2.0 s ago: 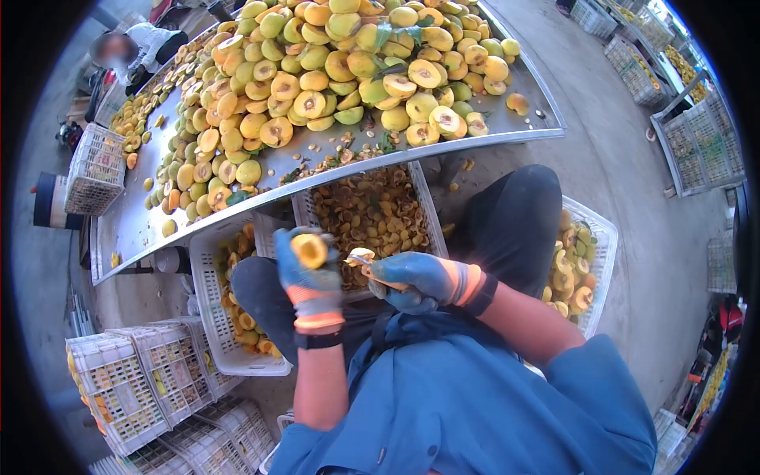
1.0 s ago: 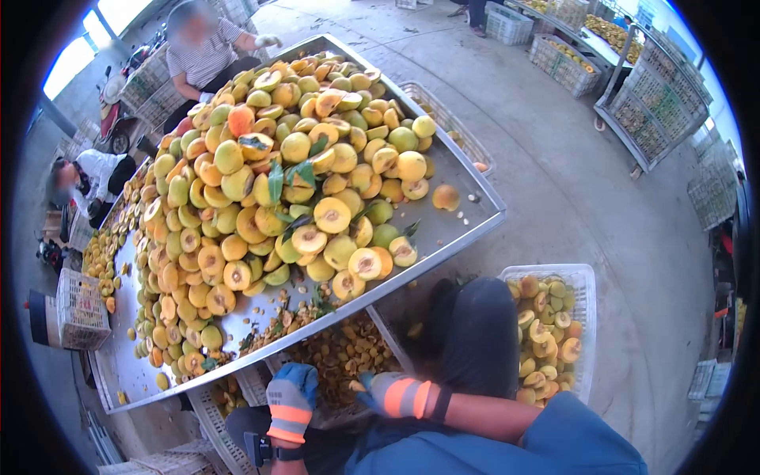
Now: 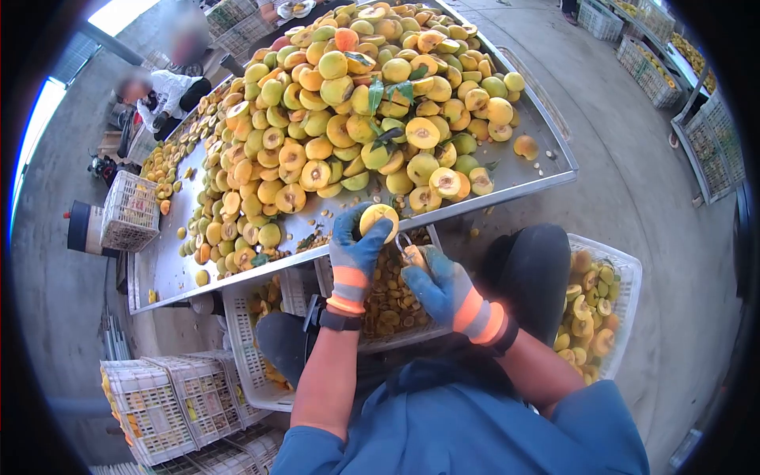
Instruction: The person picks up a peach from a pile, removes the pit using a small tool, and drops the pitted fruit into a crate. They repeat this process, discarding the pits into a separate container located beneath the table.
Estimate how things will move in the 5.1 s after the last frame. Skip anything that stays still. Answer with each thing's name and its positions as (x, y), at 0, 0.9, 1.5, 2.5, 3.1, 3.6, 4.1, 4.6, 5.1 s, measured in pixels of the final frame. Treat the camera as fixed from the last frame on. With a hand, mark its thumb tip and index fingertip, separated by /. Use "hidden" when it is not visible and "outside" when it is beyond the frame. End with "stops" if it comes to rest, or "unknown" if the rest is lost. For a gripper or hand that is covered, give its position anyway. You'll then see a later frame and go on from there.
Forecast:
pitting tool with wooden handle: (411, 253) (354, 315) (356, 323) (379, 338) (357, 328) (388, 312) (398, 264) (360, 298) (364, 307)
yellow peach half: (379, 222) (343, 308) (346, 309) (370, 309) (295, 323) hidden hidden hidden hidden
green peach half: (355, 182) (355, 182) (355, 182) (355, 182) (355, 182) (355, 182) (354, 196) (354, 289) (353, 300)
left hand: (384, 221)/(372, 207) (333, 307)/(337, 295) (311, 305)/(338, 293) (335, 299)/(366, 293) (268, 316)/(281, 308) (336, 200)/(319, 191) (362, 204)/(339, 192) (332, 297)/(338, 272) (333, 304)/(341, 282)
right hand: (408, 274)/(409, 260) (364, 338)/(355, 322) (363, 348)/(356, 337) (373, 328)/(385, 351) (362, 334)/(362, 350) (384, 319)/(392, 322) (398, 278)/(395, 282) (363, 313)/(362, 304) (367, 328)/(371, 320)

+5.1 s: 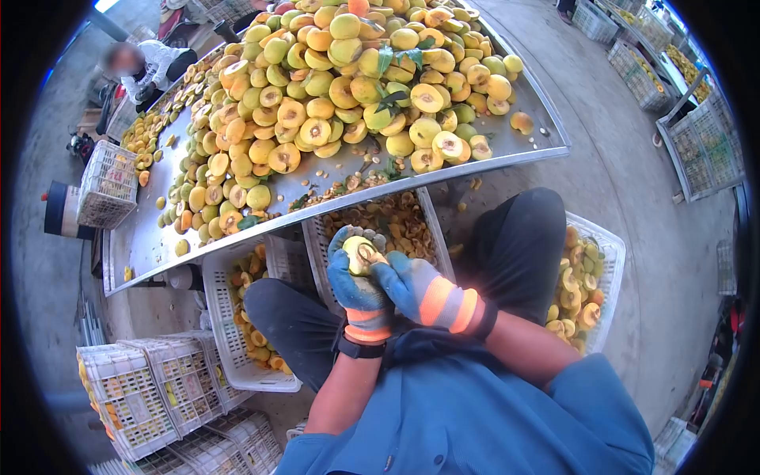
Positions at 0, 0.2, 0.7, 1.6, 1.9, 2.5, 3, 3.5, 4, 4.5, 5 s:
pitting tool with wooden handle: (374, 258) (375, 258) (370, 262) (372, 272) (378, 278) (392, 294) (395, 296) (379, 298) (370, 268) (394, 257) (416, 246)
green peach half: (359, 254) (360, 254) (355, 257) (361, 268) (367, 273) (374, 275) (380, 274) (353, 271) hidden hidden hidden
pale yellow peach half: (448, 145) (448, 145) (448, 145) (448, 145) (448, 145) (448, 145) (448, 145) (448, 145) (448, 145) (448, 145) (420, 175)
left hand: (341, 253)/(350, 231) (342, 252)/(357, 230) (338, 251)/(353, 237) (350, 254)/(364, 250) (382, 265)/(376, 260) (347, 255)/(376, 261) (357, 251)/(387, 262) (329, 247)/(351, 251) (269, 260)/(259, 246) (363, 217)/(360, 207) (457, 152)/(442, 133)
right hand: (379, 279)/(379, 274) (384, 280)/(375, 269) (373, 277)/(377, 279) (382, 302)/(373, 287) (377, 288)/(378, 302) (382, 284)/(398, 307) (390, 285)/(402, 309) (379, 286)/(391, 312) (379, 284)/(389, 281) (392, 266)/(404, 271) (417, 253)/(421, 260)

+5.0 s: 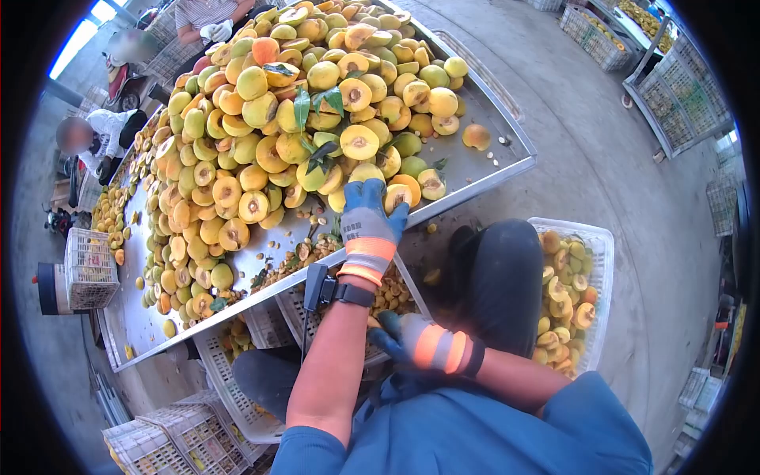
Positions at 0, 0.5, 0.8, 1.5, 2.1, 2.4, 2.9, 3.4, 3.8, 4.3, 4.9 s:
pitting tool with wooden handle: (373, 322) (365, 303) (343, 332) (323, 366) (332, 362) (334, 364) (335, 376) (355, 386) (358, 392) (357, 349) (390, 303)
pale yellow peach half: (362, 245) (329, 307) (325, 335) (316, 355) (321, 353) (323, 356) (325, 365) (340, 363) (349, 362) (200, 368) hidden
left hand: (400, 205)/(380, 187) (313, 309)/(320, 287) (300, 350)/(303, 324) (316, 356)/(308, 344) (312, 355)/(317, 348) (321, 356)/(322, 351) (297, 357)/(324, 357) (298, 358)/(341, 353) (314, 348)/(351, 354) (206, 351)/(188, 353) (373, 218)/(348, 208)
right hand: (373, 332)/(382, 331) (352, 329)/(351, 312) (331, 352)/(325, 348) (332, 385)/(330, 369) (341, 378)/(330, 366) (342, 377)/(334, 370) (333, 382)/(355, 397) (352, 380)/(369, 396) (354, 384)/(376, 401) (356, 362)/(366, 358) (392, 320)/(385, 318)

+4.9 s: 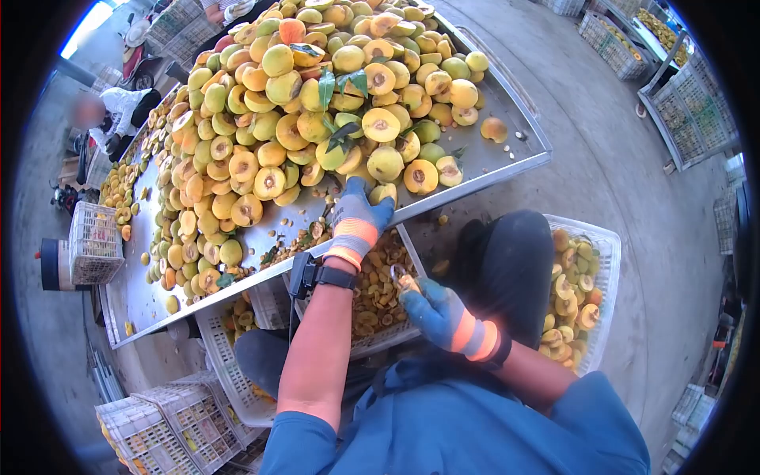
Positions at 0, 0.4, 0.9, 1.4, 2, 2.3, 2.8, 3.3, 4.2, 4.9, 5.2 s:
pitting tool with wooden handle: (405, 281) (367, 275) (350, 327) (353, 332) (351, 349) (357, 353) (368, 361) (354, 338) (348, 297) (326, 339) (326, 343)
yellow peach half: (382, 195) (328, 261) (330, 328) (336, 332) (343, 334) (346, 339) (356, 340) (196, 383) hidden hidden hidden
yellow peach half: (270, 182) (270, 182) (270, 182) (270, 182) (270, 182) (270, 182) (270, 182) (270, 182) (277, 239) (310, 333) (310, 346)
left hand: (391, 199)/(365, 188) (330, 265)/(321, 239) (344, 320)/(324, 311) (322, 327)/(334, 309) (311, 322)/(344, 316) (320, 328)/(352, 322) (326, 328)/(363, 325) (198, 363)/(184, 362) (277, 235)/(264, 224) (309, 346)/(299, 317) (319, 340)/(302, 331)
right hand: (406, 298)/(399, 296) (371, 287)/(368, 304) (353, 345)/(354, 340) (356, 347)/(348, 343) (346, 353)/(365, 370) (352, 350)/(370, 370) (362, 352)/(377, 373) (353, 353)/(363, 343) (351, 312)/(348, 314) (343, 360)/(334, 348) (344, 364)/(332, 353)

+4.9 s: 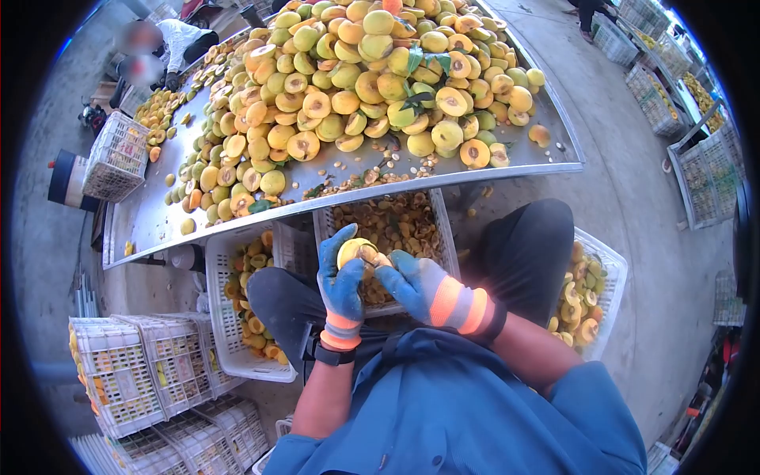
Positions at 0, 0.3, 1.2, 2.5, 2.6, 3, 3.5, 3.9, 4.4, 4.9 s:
pitting tool with wooden handle: (376, 259) (372, 266) (376, 283) (385, 288) (384, 287) (380, 295) (380, 300) (378, 295) (382, 297) (385, 298)
yellow peach half: (356, 255) (355, 266) (364, 275) (381, 274) (380, 274) (374, 280) (372, 287) (370, 284) (370, 286) (380, 287)
left hand: (357, 262)/(354, 233) (371, 256)/(359, 242) (347, 259)/(358, 258) (383, 260)/(381, 260) (381, 261)/(379, 262) (353, 265)/(370, 262) (386, 275)/(370, 270) (339, 268)/(367, 266) (354, 269)/(367, 271) (356, 270)/(382, 274)
right hand: (388, 284)/(380, 271) (385, 290)/(374, 279) (381, 300)/(377, 308) (386, 287)/(397, 312) (382, 289)/(393, 312) (385, 312)/(384, 310) (396, 327)/(383, 311) (381, 303)/(379, 322) (385, 313)/(388, 316) (390, 303)/(402, 324)

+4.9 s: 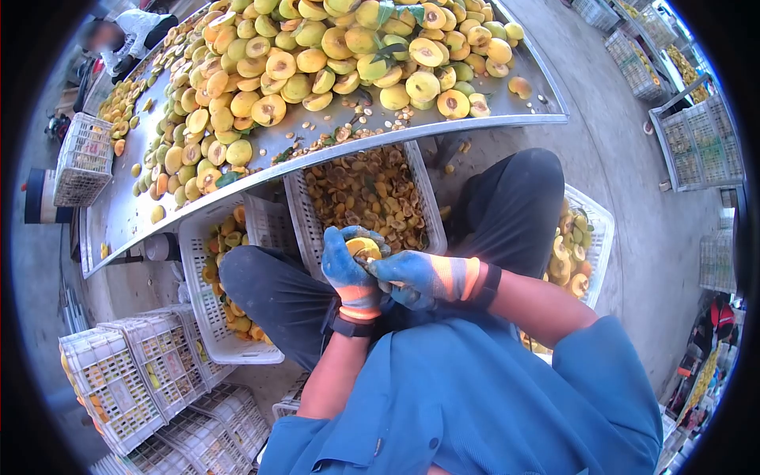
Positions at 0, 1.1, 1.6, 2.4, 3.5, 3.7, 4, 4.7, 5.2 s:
pitting tool with wooden handle: (369, 261) (375, 236) (372, 229) (355, 164) (357, 233) (358, 237) (380, 249) (372, 234) (375, 213)
yellow peach half: (362, 249) (286, 257) hidden hidden hidden hidden hidden hidden hidden
orange-yellow peach half: (280, 65) (280, 65) (280, 65) (298, 153) (341, 221) (345, 222) (360, 223) (167, 286) hidden
left hand: (334, 233)/(363, 235) (251, 252)/(276, 235) (217, 183)/(205, 173) (286, 154)/(290, 136) (302, 212)/(336, 200) (304, 213)/(345, 200) (320, 207)/(362, 201) (168, 262)/(152, 263) (271, 105)/(250, 107)
right hand: (374, 266)/(390, 289) (381, 249)/(381, 261) (381, 249)/(378, 244) (363, 182)/(355, 178) (367, 250)/(364, 241) (366, 257)/(362, 259) (377, 238)/(393, 265) (380, 250)/(377, 249) (385, 225)/(386, 227)

